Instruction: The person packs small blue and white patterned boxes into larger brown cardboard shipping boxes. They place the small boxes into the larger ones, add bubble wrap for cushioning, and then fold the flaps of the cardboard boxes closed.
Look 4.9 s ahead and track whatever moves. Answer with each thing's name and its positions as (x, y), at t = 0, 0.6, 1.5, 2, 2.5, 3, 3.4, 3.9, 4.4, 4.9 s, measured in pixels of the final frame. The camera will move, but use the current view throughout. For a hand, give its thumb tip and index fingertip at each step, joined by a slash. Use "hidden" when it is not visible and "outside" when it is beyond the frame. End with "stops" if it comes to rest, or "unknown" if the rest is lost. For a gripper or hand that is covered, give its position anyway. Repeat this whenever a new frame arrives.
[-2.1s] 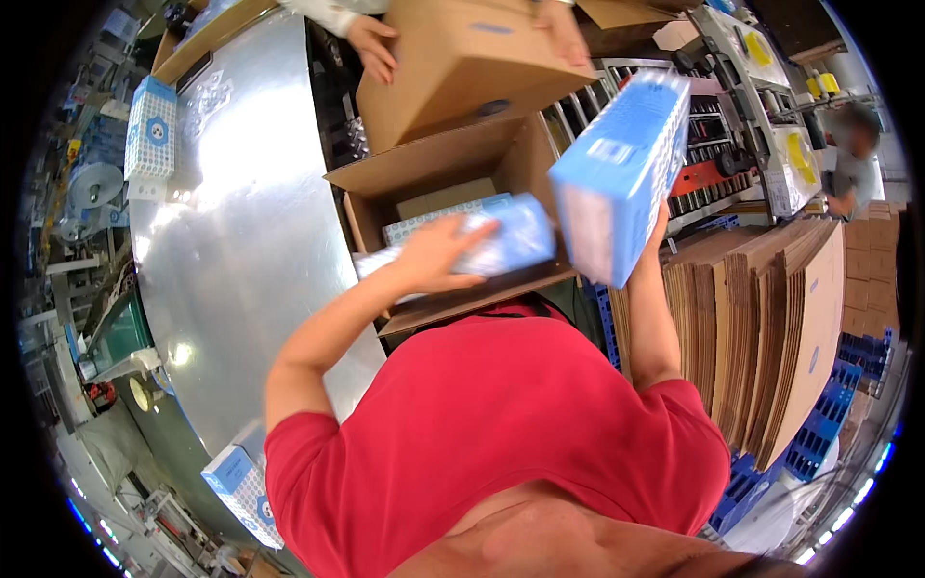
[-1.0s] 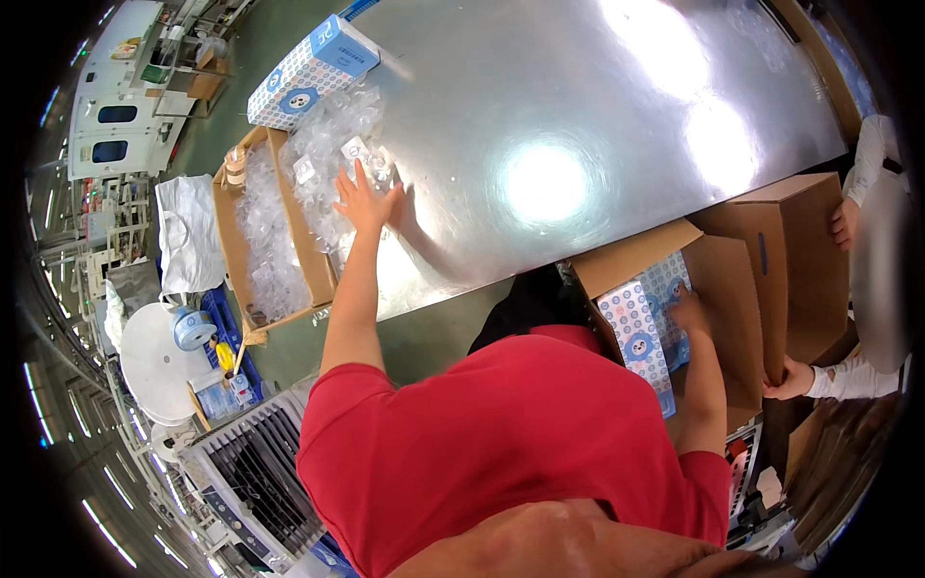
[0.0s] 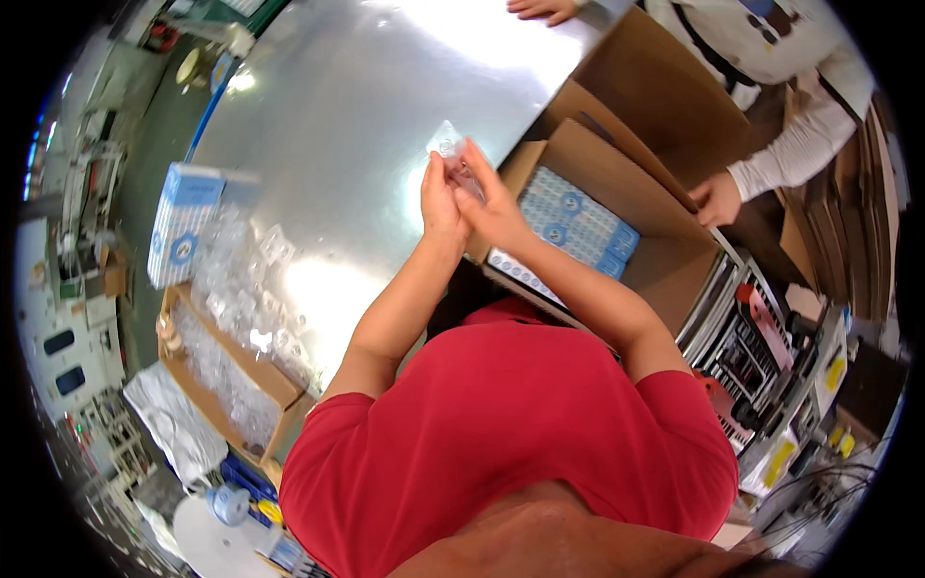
blue and white patterned box: hidden (370, 6) (370, 6) (345, 8) (456, 67) (448, 139) (437, 142) (539, 215) (697, 355) (614, 204)
blue and white patterned box: hidden hidden outside outside outside outside (390, 79) (408, 97) (719, 254) (592, 250)
small clear plastic packets: (452, 153) (538, 204) (533, 224) hidden hidden hidden hidden hidden hidden hidden
left hand: (430, 154)/(455, 159) (389, 173)/(391, 168) (276, 263)/(269, 258) (347, 41)/(313, 28) (415, 161)/(438, 103) outside (311, 153)/(310, 150) (399, 121)/(407, 60) (572, 205)/(637, 165) (565, 248)/(591, 237)
right hand: (457, 194)/(468, 143) (541, 202)/(538, 184) (545, 238)/(540, 237) (559, 220)/(549, 208) (498, 134)/(471, 88) (473, 160)/(450, 114) (463, 156)/(430, 115) (583, 267)/(612, 179) (702, 384)/(705, 360) (620, 267)/(632, 225)

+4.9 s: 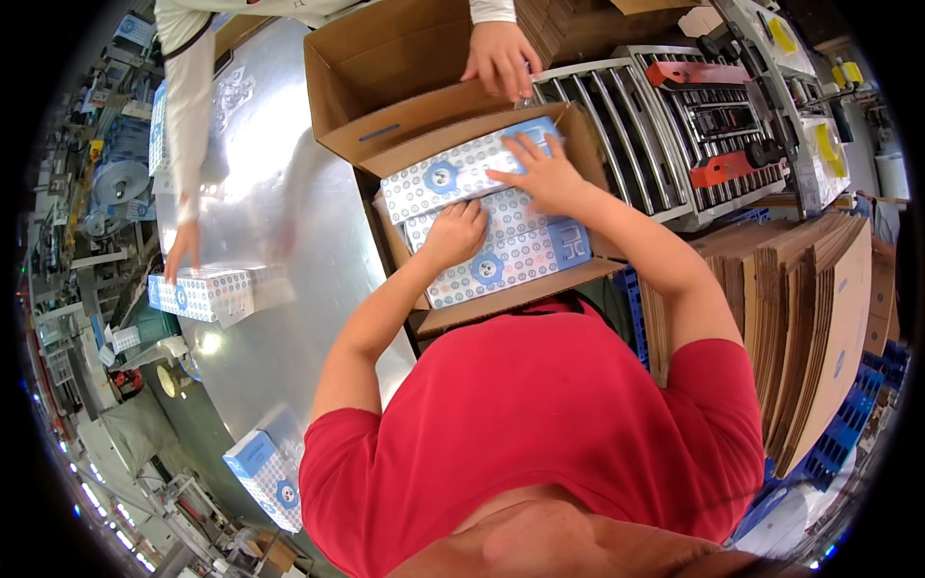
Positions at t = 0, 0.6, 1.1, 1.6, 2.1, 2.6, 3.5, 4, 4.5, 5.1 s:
brown cardboard shipping box: (491, 217) (534, 206) (548, 196) (560, 197) (628, 138) (756, 100) (769, 124) hidden hidden hidden
brown cardboard shipping box: (831, 340) (831, 340) (831, 340) (831, 340) (831, 340) (831, 340) (833, 341) (707, 223) (615, 226) (518, 245)
blue and white patterned box: (465, 171) (505, 165) (505, 165) hidden hidden hidden hidden hidden hidden hidden
blue and white patterned box: (488, 220) (559, 192) (559, 192) (559, 192) hidden hidden hidden hidden hidden hidden
left hand: (481, 233)/(486, 205) (453, 208)/(434, 195) (523, 247)/(526, 205) (503, 202)/(505, 172) (552, 180)/(515, 166) (694, 98)/(663, 72) (498, 249)/(493, 238) (538, 174)/(545, 163) (455, 218)/(447, 193) (352, 260)/(322, 239)
right hand: (525, 200)/(491, 168) (567, 211)/(576, 168) (623, 271)/(589, 219) (599, 189)/(641, 166) (628, 122)/(641, 116) (699, 118)/(707, 106) (814, 304)/(823, 293) (584, 311)/(594, 287) (599, 192)/(615, 130) (588, 308)/(595, 296)

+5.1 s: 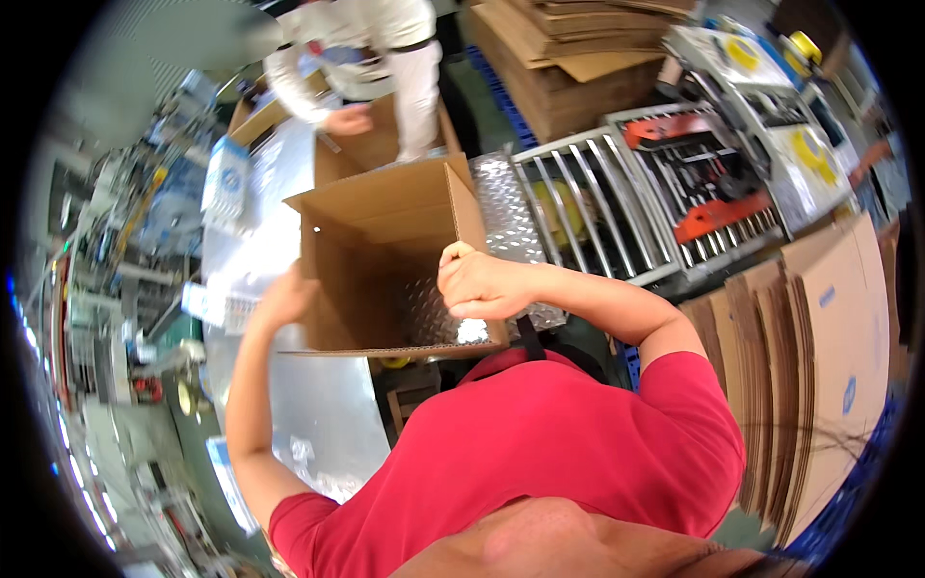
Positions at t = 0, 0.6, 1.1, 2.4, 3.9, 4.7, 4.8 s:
brown cardboard shipping box: (393, 260) (392, 263) (529, 262) (413, 250) stops
left hand: (316, 284)/(303, 270) (356, 289)/(314, 250) (430, 296)/(431, 298) (324, 302)/(326, 298) (316, 334)/(299, 326) unknown
right hand: (458, 317)/(473, 311) (406, 154)/(428, 140) (646, 221)/(634, 227) (493, 242)/(491, 225) (512, 229)/(510, 220) stops

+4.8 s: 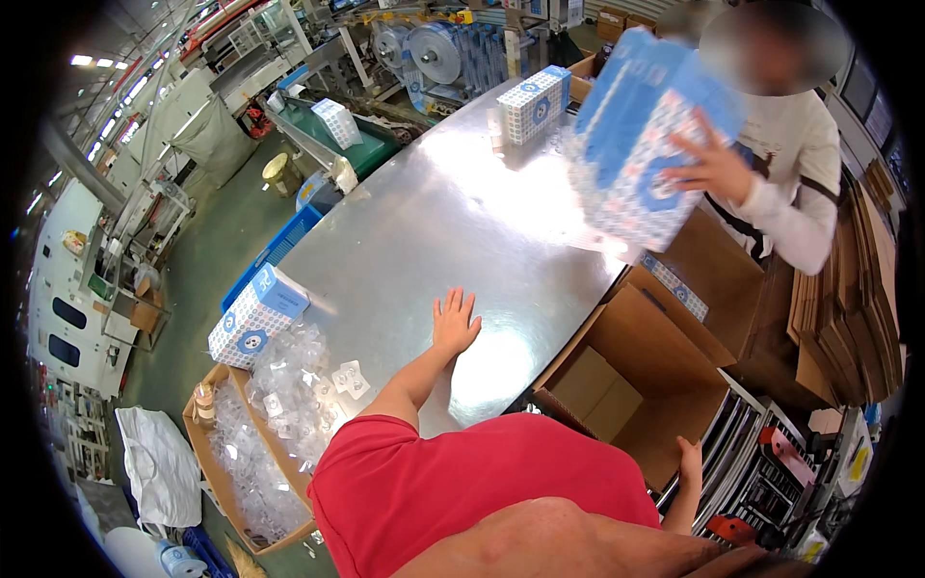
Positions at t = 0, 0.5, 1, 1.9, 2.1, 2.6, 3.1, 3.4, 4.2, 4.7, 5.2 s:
blue and white patterned box: (337, 123) (337, 123) (337, 123) (545, 315) (537, 324) (534, 334) (534, 334) (521, 326) (722, 499) (617, 390) (598, 382)
blue and white patterned box: hidden hidden hidden (336, 120) (336, 120) (397, 139) (465, 247) (468, 278) (697, 410) (587, 442) (584, 429)
left hand: (477, 319)/(469, 295) (477, 319)/(470, 295) (495, 307)/(495, 281) (515, 375)/(527, 320) (520, 355)/(519, 305) (467, 164)/(450, 145) (458, 291)/(462, 272) (477, 285)/(472, 228) (616, 405)/(662, 374) (557, 443)/(564, 420) (581, 382)/(584, 352)
right hand: (680, 438)/(682, 428) (680, 439)/(682, 428) (680, 442)/(682, 433) (679, 443)/(681, 433) (681, 443)/(683, 433) (682, 450)/(684, 440) (659, 387)/(674, 345) (541, 327)/(507, 312) (726, 508)/(729, 476) (626, 425)/(643, 374) (595, 407)/(627, 368)

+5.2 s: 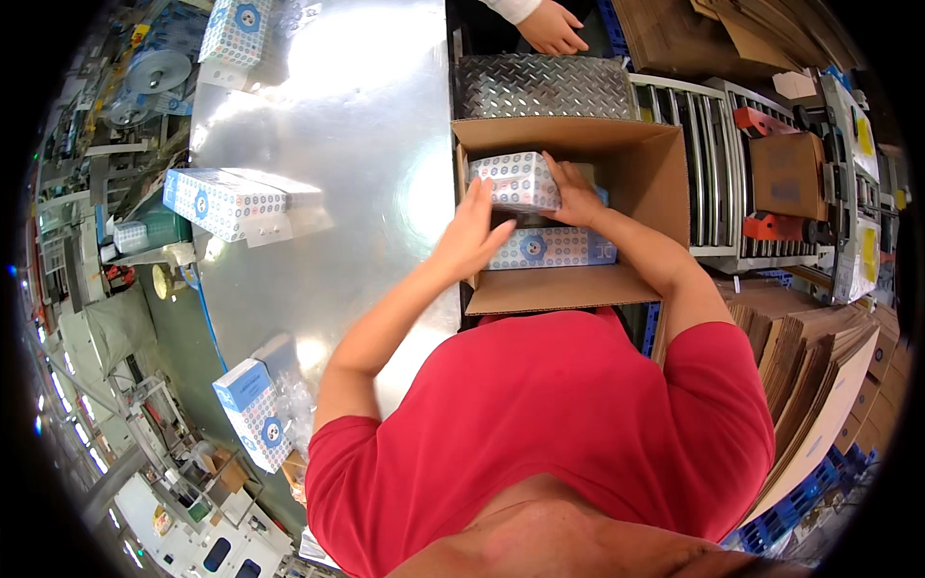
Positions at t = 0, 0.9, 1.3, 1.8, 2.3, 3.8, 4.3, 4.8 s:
blue and white patterned box: (528, 185) (555, 245) stops
blue and white patterned box: (224, 204) (255, 183) (384, 244) (388, 242) (480, 229) (566, 252) stops
blue and white patterned box: (130, 236) (130, 236) (204, 206) (304, 244) (313, 227) (551, 179) stops
small clear plastic packets: hidden hidden hidden hidden hidden (347, 388) (399, 291) (488, 200)
left hand: (501, 218)/(479, 183) (282, 202)/(238, 190) (247, 197)/(218, 187) (297, 273)/(300, 261) (342, 233)/(302, 194) (380, 388)/(353, 395) (404, 279)/(402, 281) (388, 379)/(372, 380)
right hand: (544, 213)/(544, 153) (486, 192)/(462, 159) (425, 265)/(351, 260) (408, 246)/(357, 250) (606, 246)/(591, 155) (571, 178)/(537, 150) (492, 220)/(475, 200) (499, 191)/(474, 187)

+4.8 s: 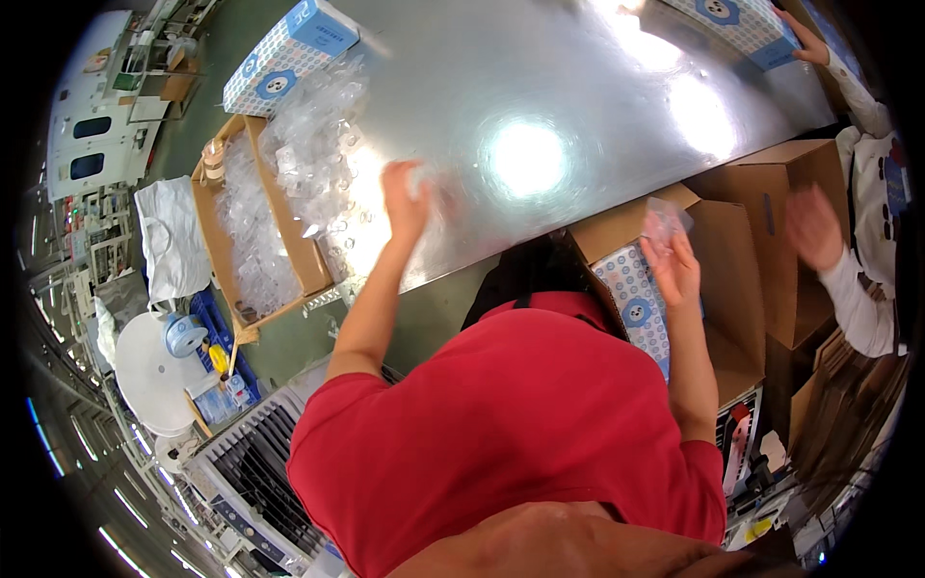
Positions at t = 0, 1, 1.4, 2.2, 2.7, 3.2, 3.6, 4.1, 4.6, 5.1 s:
blue and white patterned box: hidden outside outside outside outside (675, 116) (695, 103) (712, 158) (784, 305) (730, 443)
blue and white patterned box: hidden hidden hidden hidden hidden hidden outside (621, 78) (798, 240) (779, 492)
small clear plastic packets: (663, 225) (662, 279) (628, 243) hidden hidden hidden hidden hidden hidden hidden
left hand: (431, 187)/(422, 169) (593, 199)/(604, 187) (561, 205)/(576, 182) (580, 2)/outside (595, 29)/outside (571, 76)/(563, 25) outside (431, 102)/(431, 97) (603, 101)/(659, 68) (672, 302)/(710, 308)
right hand: (678, 235)/(667, 208) (658, 281)/(663, 271) (641, 264)/(633, 245) (659, 299)/(660, 288) (670, 214)/(679, 183) (631, 181)/(638, 108) (633, 182)/(644, 112) (632, 178)/(617, 112) (722, 386)/(773, 348) (706, 470)/(725, 436)

